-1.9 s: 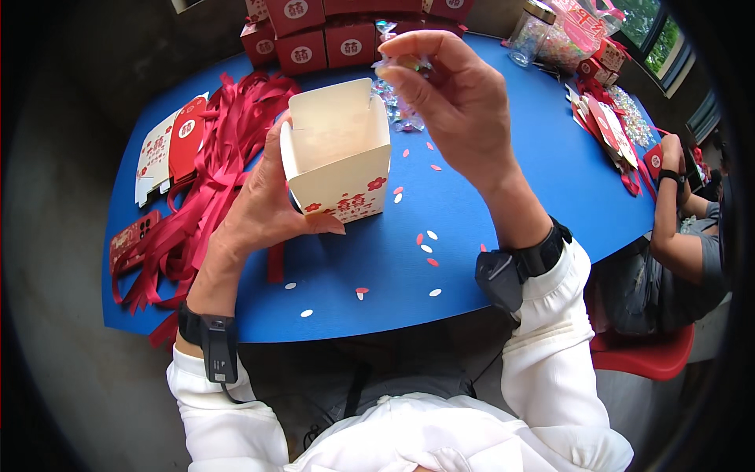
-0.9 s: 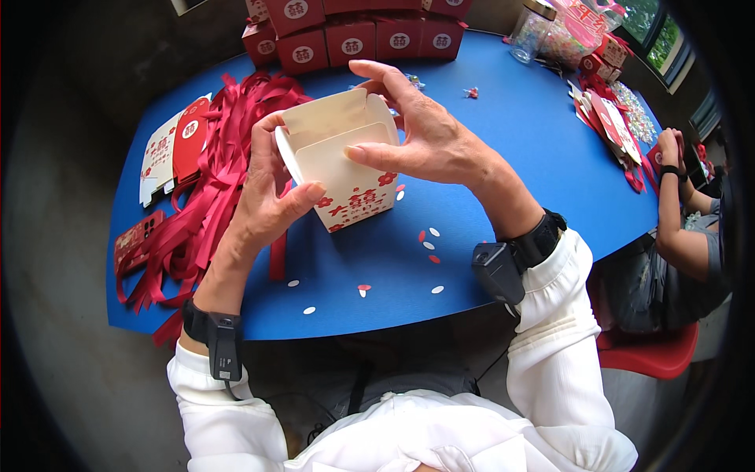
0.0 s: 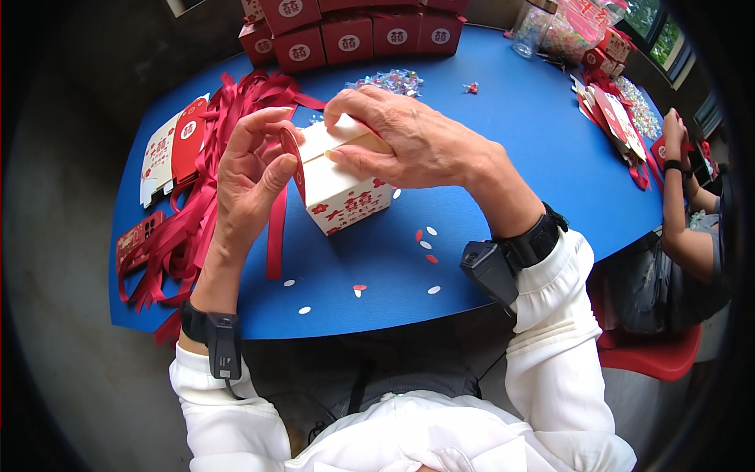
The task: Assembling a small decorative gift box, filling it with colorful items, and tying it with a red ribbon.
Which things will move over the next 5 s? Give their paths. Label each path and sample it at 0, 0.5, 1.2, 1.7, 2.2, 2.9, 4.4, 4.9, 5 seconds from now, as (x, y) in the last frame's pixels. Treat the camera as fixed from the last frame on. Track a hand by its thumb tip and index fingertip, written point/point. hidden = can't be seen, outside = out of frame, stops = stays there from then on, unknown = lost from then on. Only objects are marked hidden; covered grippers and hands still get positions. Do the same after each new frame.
white and red gift box: (344, 177) (334, 179) (326, 183) (311, 188) (312, 188) (333, 190) (342, 180) stops
red satin ribbon: hidden hidden hidden hidden hidden (323, 89) (423, 164) (420, 186) (422, 186)
left hand: (291, 157)/(291, 113) (309, 152)/(299, 130) (303, 150)/(313, 138) (280, 147)/(284, 110) (203, 154)/(183, 146) (289, 165)/(304, 141) (324, 142)/(326, 134) (327, 140)/(328, 123) (330, 139)/(331, 115)
right hand: (337, 155)/(332, 119) (329, 188)/(312, 109) (312, 198)/(313, 111) (299, 201)/(281, 139) (303, 204)/(290, 136) (335, 92)/(314, 107) (357, 96)/(357, 108) (342, 131)/(350, 129) (343, 128)/(350, 129)

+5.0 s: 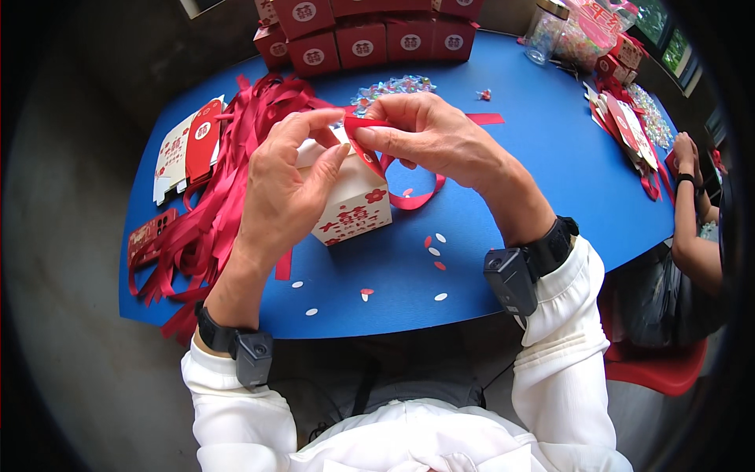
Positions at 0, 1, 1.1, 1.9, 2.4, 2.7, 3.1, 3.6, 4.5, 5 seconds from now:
red satin ribbon: (429, 194) (427, 200) (427, 198) (415, 205) (411, 204) (407, 203) (402, 200) (401, 196) (399, 194) (392, 188)
right hand: (353, 135)/(361, 136) (354, 120)/(358, 140) (354, 126)/(359, 141) (344, 123)/(353, 138) (350, 138)/(351, 140) (384, 70)/(344, 125) (370, 92)/(345, 113) (361, 99)/(351, 112) (347, 131)/(346, 135) (345, 124)/(338, 126)

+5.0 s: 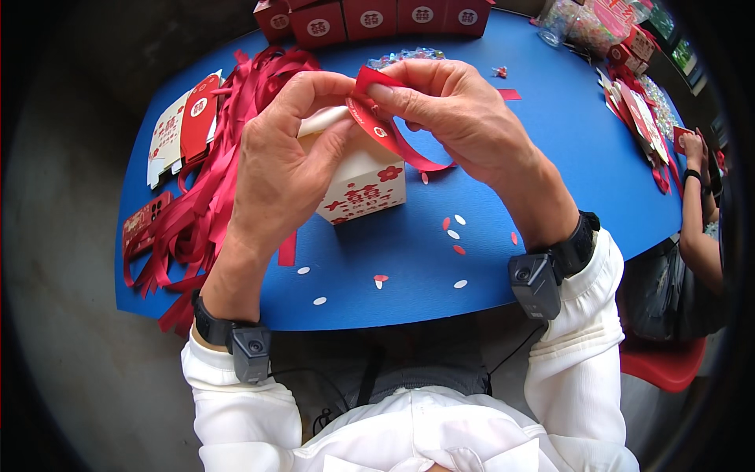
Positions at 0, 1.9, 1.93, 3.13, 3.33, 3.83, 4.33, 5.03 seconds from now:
red satin ribbon: (422, 163) (415, 140) (416, 140) (412, 131) (406, 129) (424, 122) (420, 115) (417, 114)
left hand: (352, 116)/(354, 86) (346, 104)/(345, 100) (349, 107)/(346, 100) (366, 129)/(352, 69) (368, 128)/(354, 62) (359, 117)/(341, 88) (352, 121)/(341, 110) (349, 118)/(342, 117)
right hand: (370, 85)/(358, 89) (364, 107)/(360, 93) (366, 106)/(360, 93) (384, 117)/(363, 100) (385, 126)/(368, 110) (377, 130)/(376, 108) (383, 120)/(373, 104) (379, 119)/(370, 104)

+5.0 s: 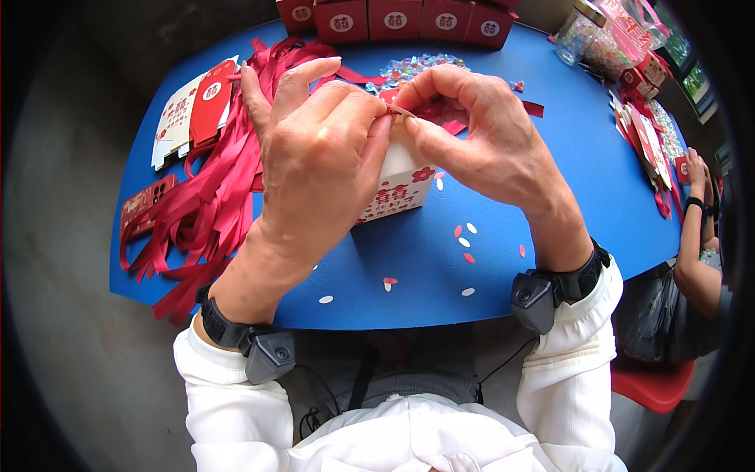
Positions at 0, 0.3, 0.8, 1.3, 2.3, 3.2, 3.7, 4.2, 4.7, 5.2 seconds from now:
white and red gift box: (392, 169) (402, 166) (381, 161) (354, 161) (378, 144) (372, 145) (368, 151) (374, 152) (378, 153) (372, 157)
red satin ribbon: (448, 122) (457, 123) (417, 103) (318, 74) (401, 90) (377, 83) (384, 86) (378, 83) (385, 97) (370, 98)
left hand: (379, 118)/(373, 116) (377, 113)/(382, 111) (329, 92)/(337, 84) (297, 77)/(293, 60) (328, 113)/(336, 68) (321, 126)/(339, 70) (316, 124)/(340, 80) (322, 128)/(342, 70) (324, 130)/(344, 80) (310, 95)/(337, 75)
right hand: (411, 123)/(400, 106) (413, 121)/(402, 107) (408, 118)/(407, 93) (322, 80)/(319, 76) (341, 91)/(340, 91) (338, 91)/(330, 76) (348, 77)/(337, 74) (339, 89)/(341, 76) (343, 101)/(332, 73) (343, 97)/(341, 82)

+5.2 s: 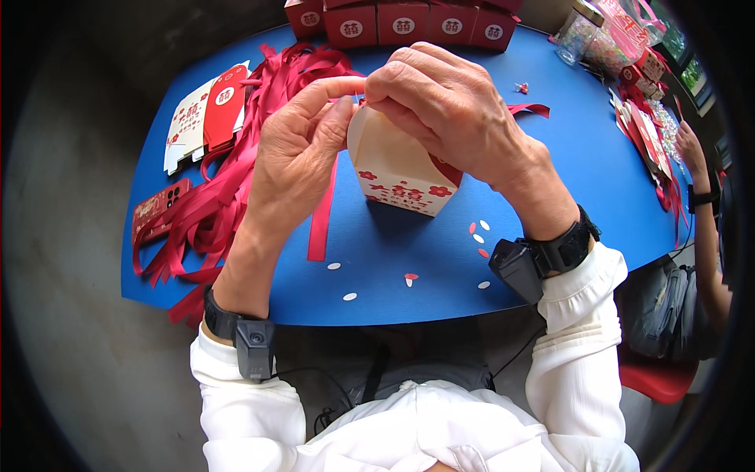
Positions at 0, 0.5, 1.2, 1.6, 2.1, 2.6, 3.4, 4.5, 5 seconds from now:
red satin ribbon: (401, 104) (363, 104) (354, 115) (360, 111) (358, 109) (349, 117) (407, 123) stops
left hand: (347, 99)/(368, 81) (349, 100)/(356, 93) (349, 113)/(351, 116) (352, 113)/(355, 98) (317, 101)/(326, 94) (228, 78)/(249, 75) (378, 134)/(387, 116) (356, 120)/(348, 131) (325, 85)/(367, 111)
right hand: (375, 102)/(375, 88) (375, 107)/(371, 90) (402, 103)/(382, 90) (380, 107)/(371, 91) (394, 112)/(383, 84) (382, 124)/(375, 96) (417, 143)/(410, 109) (430, 124)/(388, 83) (455, 130)/(384, 111)

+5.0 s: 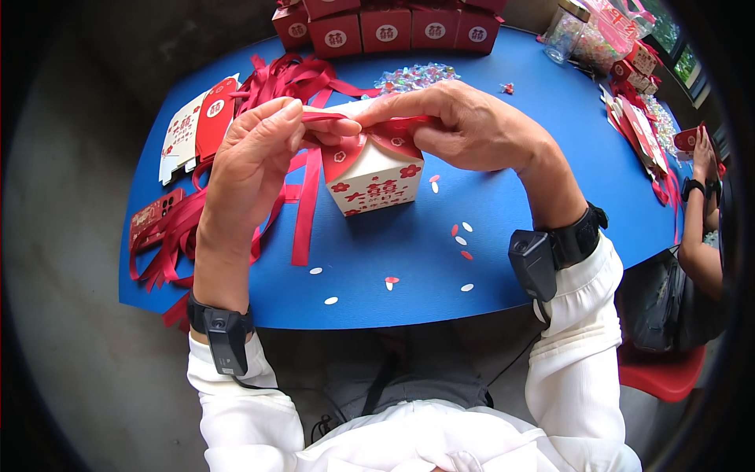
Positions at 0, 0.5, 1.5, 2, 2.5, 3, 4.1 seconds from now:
red satin ribbon: (372, 123) (354, 120) (352, 122) (371, 105) (390, 92) (414, 62) (375, 51)
left hand: (287, 96)/(330, 118) (304, 113)/(340, 121) (315, 86)/(366, 79) (380, 122)/(372, 91) (375, 131)/(369, 98) (372, 128)/(374, 119) (356, 113)/(365, 110)
right hand: (423, 131)/(352, 117) (418, 131)/(358, 126) (355, 108)/(348, 100) (385, 56)/(358, 95) (410, 40)/(385, 53) outside (375, 101)/(351, 79)

